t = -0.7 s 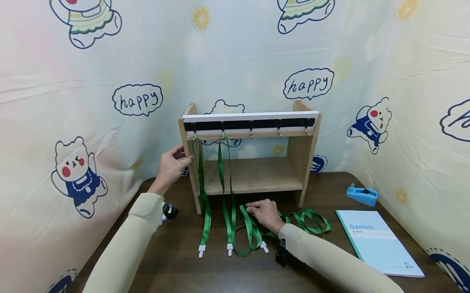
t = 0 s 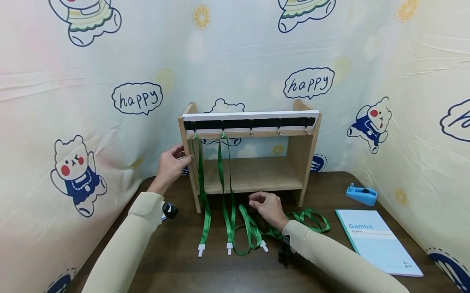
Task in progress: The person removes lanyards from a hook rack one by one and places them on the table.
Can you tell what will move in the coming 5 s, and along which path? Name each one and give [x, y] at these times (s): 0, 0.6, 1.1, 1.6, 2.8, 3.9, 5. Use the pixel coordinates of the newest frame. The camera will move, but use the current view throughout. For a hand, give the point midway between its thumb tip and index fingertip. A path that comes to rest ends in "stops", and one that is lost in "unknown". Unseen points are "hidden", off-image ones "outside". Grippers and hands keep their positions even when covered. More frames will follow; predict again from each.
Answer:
right hand: [242, 201] [242, 192] [239, 176] [227, 157] [212, 142] [209, 140] [208, 142]

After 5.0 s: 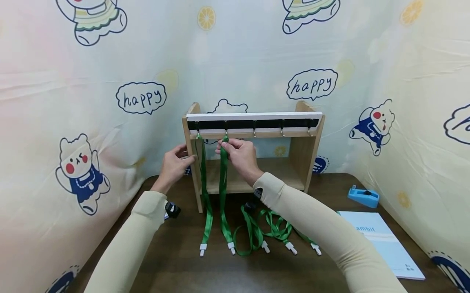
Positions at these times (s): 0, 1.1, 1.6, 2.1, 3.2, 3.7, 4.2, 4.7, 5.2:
green lanyard with white clip: [223, 195] [222, 205] [228, 213] [229, 223] [226, 233] [226, 230] stops
right hand: [212, 142] [212, 166] [220, 183] [221, 195] [219, 213] [215, 204] [210, 201] [210, 204] [210, 209]

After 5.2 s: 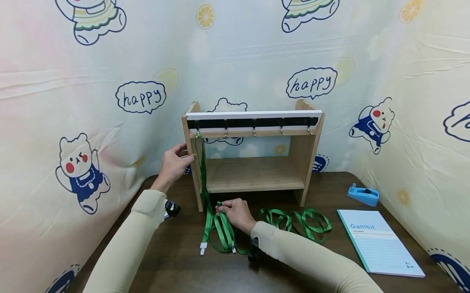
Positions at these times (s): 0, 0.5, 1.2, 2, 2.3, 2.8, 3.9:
right hand: [211, 208] [211, 212] [213, 209] [216, 189] [217, 176] [215, 154] [190, 141]

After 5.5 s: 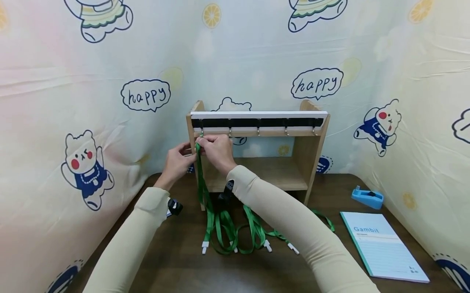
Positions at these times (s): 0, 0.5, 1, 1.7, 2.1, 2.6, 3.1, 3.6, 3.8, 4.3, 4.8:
green lanyard with white clip: [204, 197] [203, 195] [200, 203] [202, 213] [201, 223] [199, 234] stops
right hand: [189, 139] [188, 141] [186, 157] [188, 184] [187, 203] [188, 217] [193, 210] [194, 211] [194, 212] [194, 212] [198, 205]

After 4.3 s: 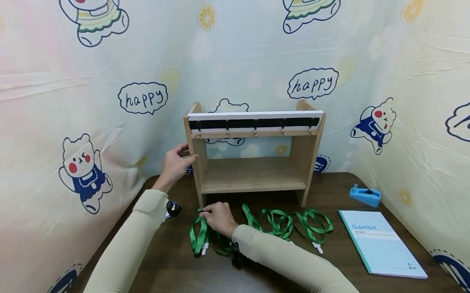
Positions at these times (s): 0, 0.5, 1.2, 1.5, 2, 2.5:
right hand: [192, 214] [197, 206] [211, 190] [226, 180] [255, 164] [282, 152]

